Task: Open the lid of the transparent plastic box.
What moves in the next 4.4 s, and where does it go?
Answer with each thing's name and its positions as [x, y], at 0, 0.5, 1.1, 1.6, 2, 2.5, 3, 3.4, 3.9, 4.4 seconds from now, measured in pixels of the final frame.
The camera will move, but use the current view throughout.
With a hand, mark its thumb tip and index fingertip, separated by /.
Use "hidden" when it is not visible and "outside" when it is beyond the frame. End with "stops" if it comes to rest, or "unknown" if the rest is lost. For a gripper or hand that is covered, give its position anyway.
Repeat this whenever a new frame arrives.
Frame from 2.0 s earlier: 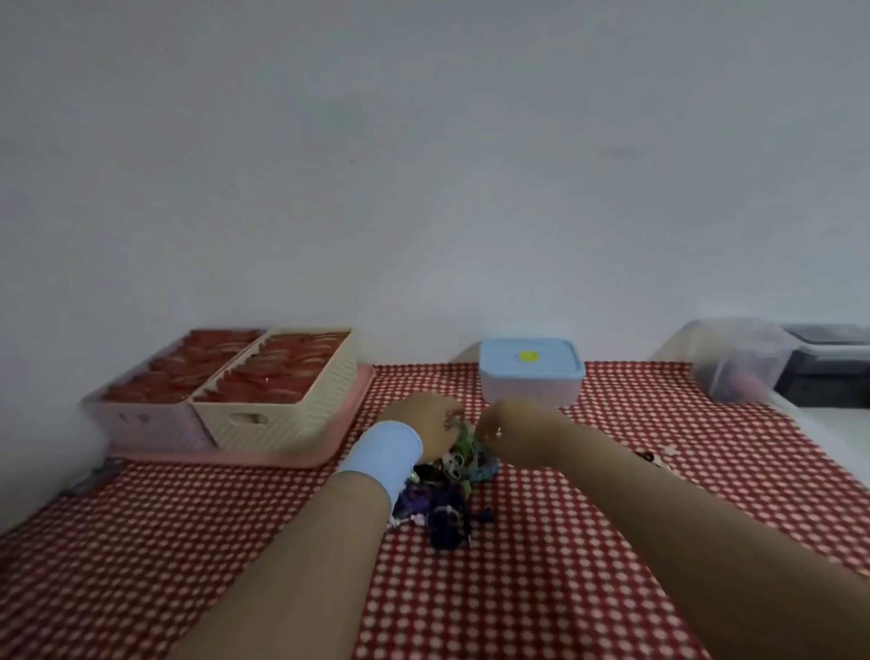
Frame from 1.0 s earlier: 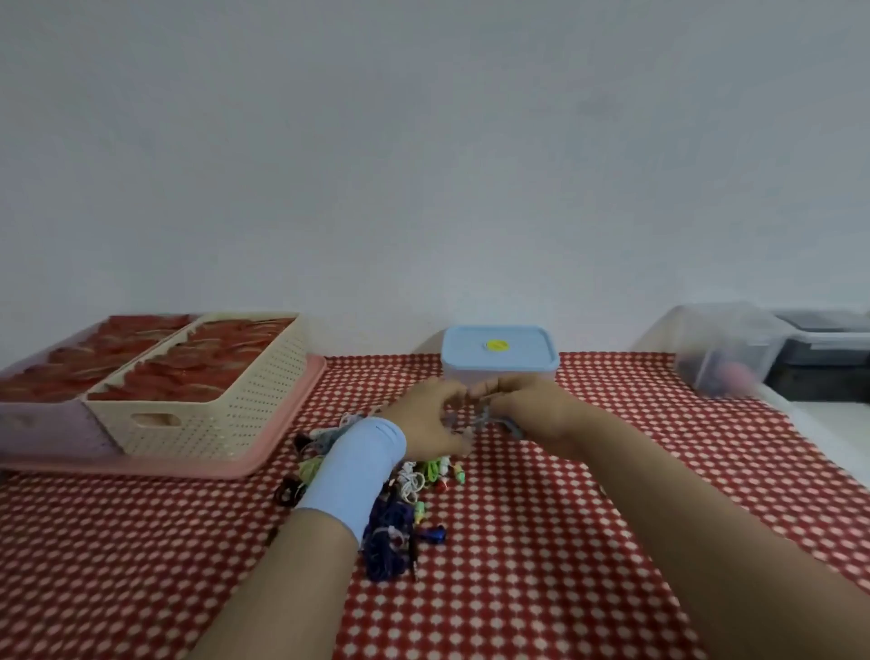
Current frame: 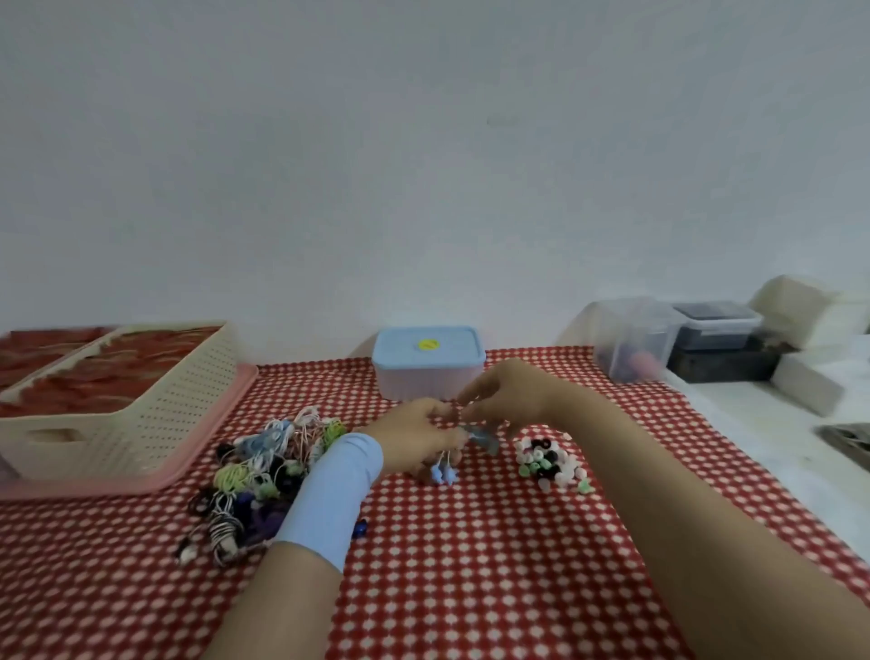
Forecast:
light blue coiled earphones: [466, 446] [455, 454] [464, 451] [461, 462] [463, 470] [461, 468] [459, 469] [464, 472] [461, 474] [438, 464]
left hand: [466, 432]/[462, 424] [434, 425]/[455, 432] [446, 425]/[456, 415] [450, 421]/[464, 422] [454, 425]/[465, 430] [451, 422]/[462, 432] [451, 425]/[462, 437] [460, 430]/[471, 437] [456, 422]/[466, 428] [434, 430]/[437, 433]
right hand: [465, 417]/[455, 409] [506, 445]/[501, 442] [478, 418]/[469, 428] [473, 424]/[463, 432] [469, 430]/[458, 434] [463, 434]/[459, 424] [464, 431]/[459, 422] [473, 434]/[462, 431] [475, 421]/[468, 422] [510, 452]/[511, 450]

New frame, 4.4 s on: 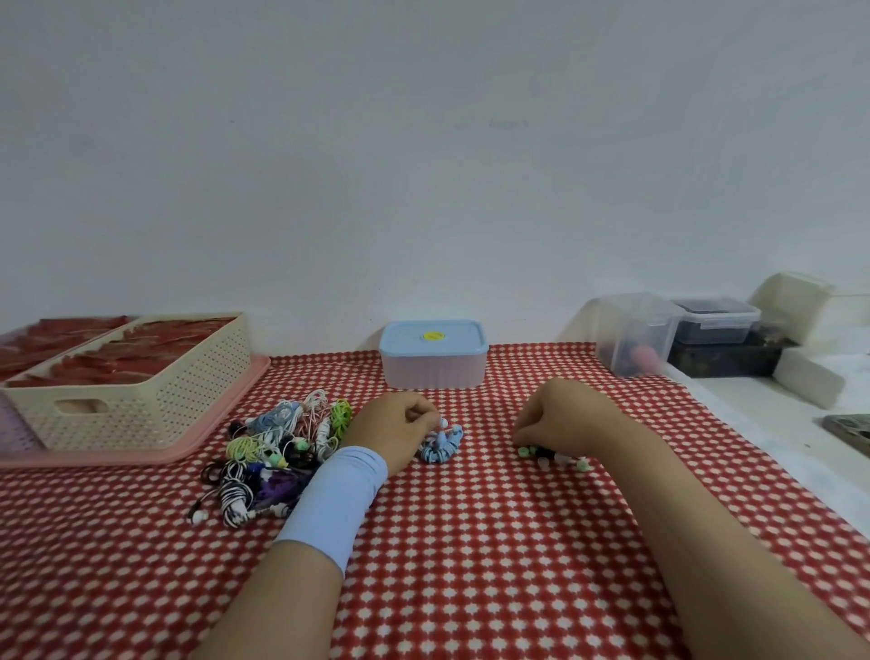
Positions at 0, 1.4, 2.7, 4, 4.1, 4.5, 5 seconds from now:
light blue coiled earphones: [440, 444] [452, 438] [455, 444] stops
left hand: [437, 410]/[440, 414] [440, 390]/[454, 388] [450, 411]/[458, 411] [450, 411]/[456, 405] [453, 412]/[456, 405] [452, 414]/[459, 410] [454, 416]/[459, 412]
right hand: [511, 433]/[512, 431] [484, 402]/[473, 398] [463, 407]/[455, 410] [468, 390]/[452, 387] [467, 399]/[454, 404] [462, 403]/[451, 411] [461, 407]/[450, 413]

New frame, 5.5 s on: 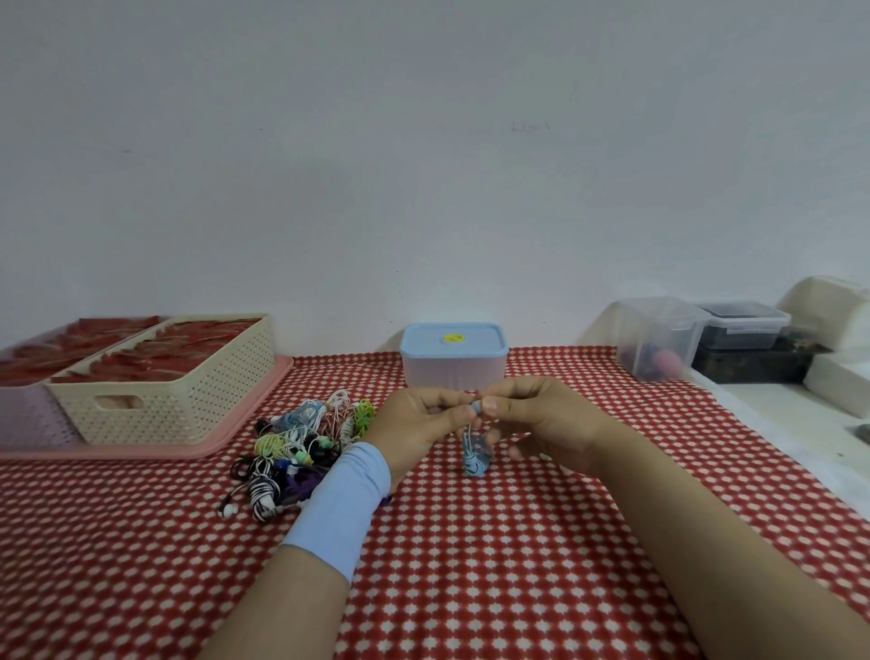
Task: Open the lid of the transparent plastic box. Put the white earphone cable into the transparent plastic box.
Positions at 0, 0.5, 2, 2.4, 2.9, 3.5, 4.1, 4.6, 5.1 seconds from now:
light blue box lid with yellow sticker: [454, 339] [454, 339] [452, 334] [451, 333] [450, 321] [567, 347] [595, 386] stops
light blue coiled earphones: [476, 453] [469, 456] [469, 456] [469, 456] [469, 456] [469, 456] [469, 456] [461, 434] [445, 340]
left hand: [472, 413]/[476, 405] [448, 423]/[446, 415] [426, 350]/[420, 326] [424, 341]/[410, 325] [417, 319]/[412, 309] [558, 363]/[534, 331] [473, 379]/[491, 378] [459, 443]/[459, 418] [441, 342]/[438, 323]
right hand: [482, 408]/[472, 410] [465, 424]/[458, 418] [477, 361]/[481, 343] [509, 355]/[468, 341] [478, 332]/[483, 319] [583, 351]/[591, 349] [513, 398]/[504, 389] [471, 446]/[458, 419] [447, 340]/[445, 325]

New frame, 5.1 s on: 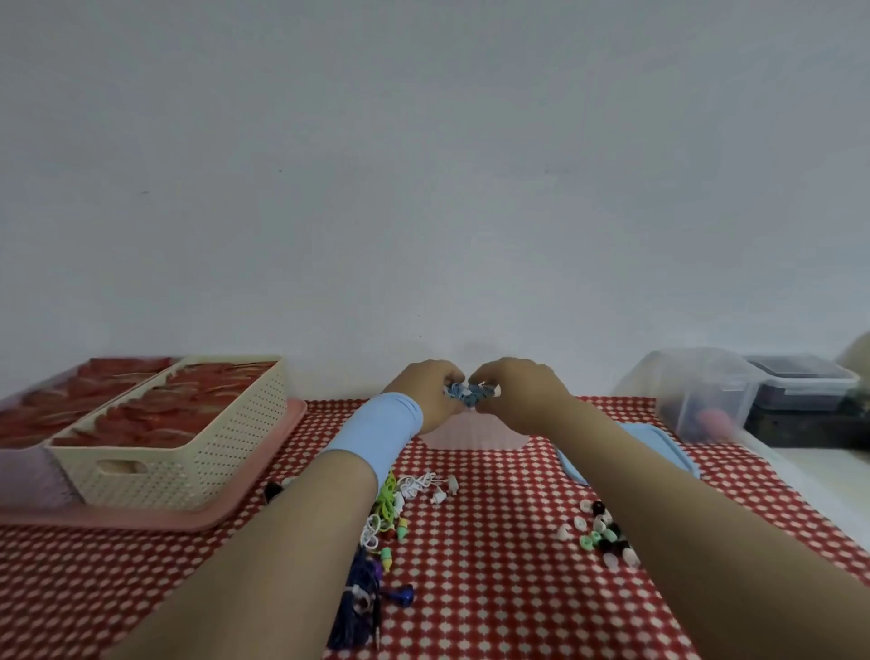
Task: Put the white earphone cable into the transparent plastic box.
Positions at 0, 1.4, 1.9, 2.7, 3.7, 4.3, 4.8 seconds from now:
light blue coiled earphones: [469, 393] [457, 440] stops
white coiled earphones: [423, 486] [485, 550] [480, 547] [509, 561] [508, 561] [510, 575] [511, 570]
left hand: [466, 400]/[462, 377] [519, 522]/[500, 518] [497, 510]/[506, 500] [509, 495]/[521, 493] [510, 493]/[523, 504] [516, 507]/[524, 505] [517, 505]/[523, 502]
right hand: [473, 398]/[469, 378] [540, 497]/[521, 487] [558, 534]/[544, 530] [523, 491]/[505, 490] [520, 490]/[507, 488] [529, 513]/[509, 506] [532, 510]/[517, 501]

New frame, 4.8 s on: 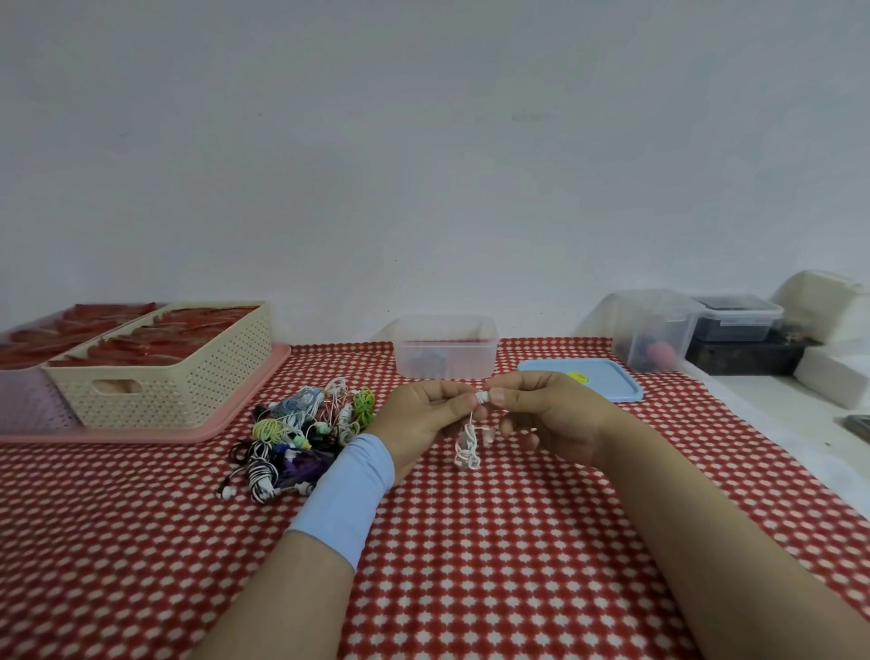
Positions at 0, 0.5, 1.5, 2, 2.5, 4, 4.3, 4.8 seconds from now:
right hand: [489, 401]/[478, 398] [480, 404]/[477, 394] [491, 410]/[478, 414] [489, 393]/[480, 397] [531, 424]/[524, 420] [483, 388]/[471, 389] [484, 395]/[472, 399] [480, 405]/[475, 410]

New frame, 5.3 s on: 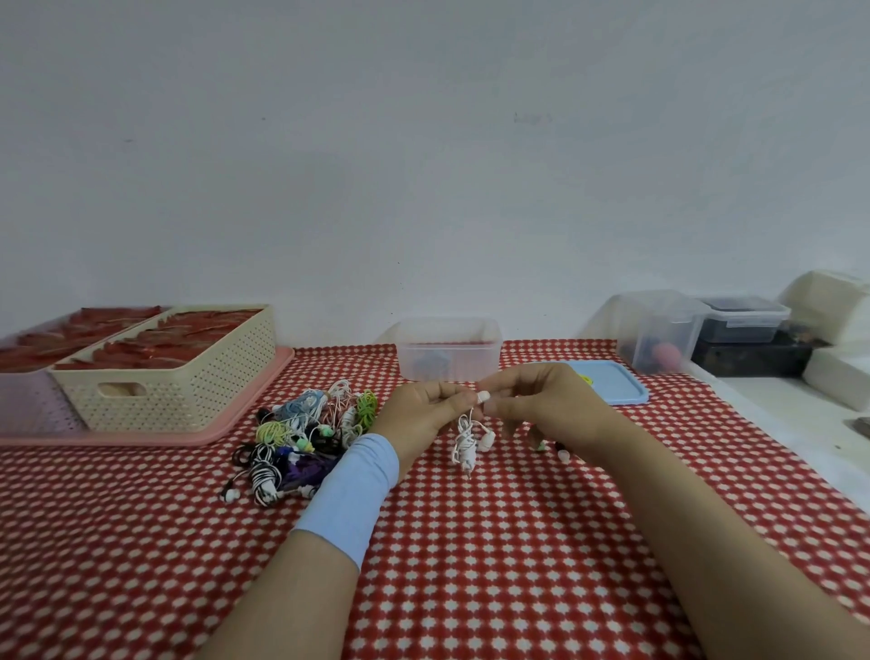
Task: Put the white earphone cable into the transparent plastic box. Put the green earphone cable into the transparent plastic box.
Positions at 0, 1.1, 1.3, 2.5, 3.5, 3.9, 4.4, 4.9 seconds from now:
white coiled earphones: [468, 444] [472, 442] [469, 438] [469, 441] [465, 393] [452, 307] hidden hidden
left hand: [476, 395]/[480, 399] [478, 403]/[479, 395] [476, 403]/[479, 396] [483, 406]/[482, 397] [453, 390]/[467, 377] [442, 307]/[448, 302] [422, 331]/[433, 331] [341, 373]/[358, 379]
right hand: [484, 404]/[478, 395] [484, 384]/[476, 377] [489, 396]/[474, 395] [482, 395]/[473, 394] [476, 400]/[470, 389] [467, 309]/[463, 302] [461, 327]/[456, 320] [341, 407]/[382, 416]

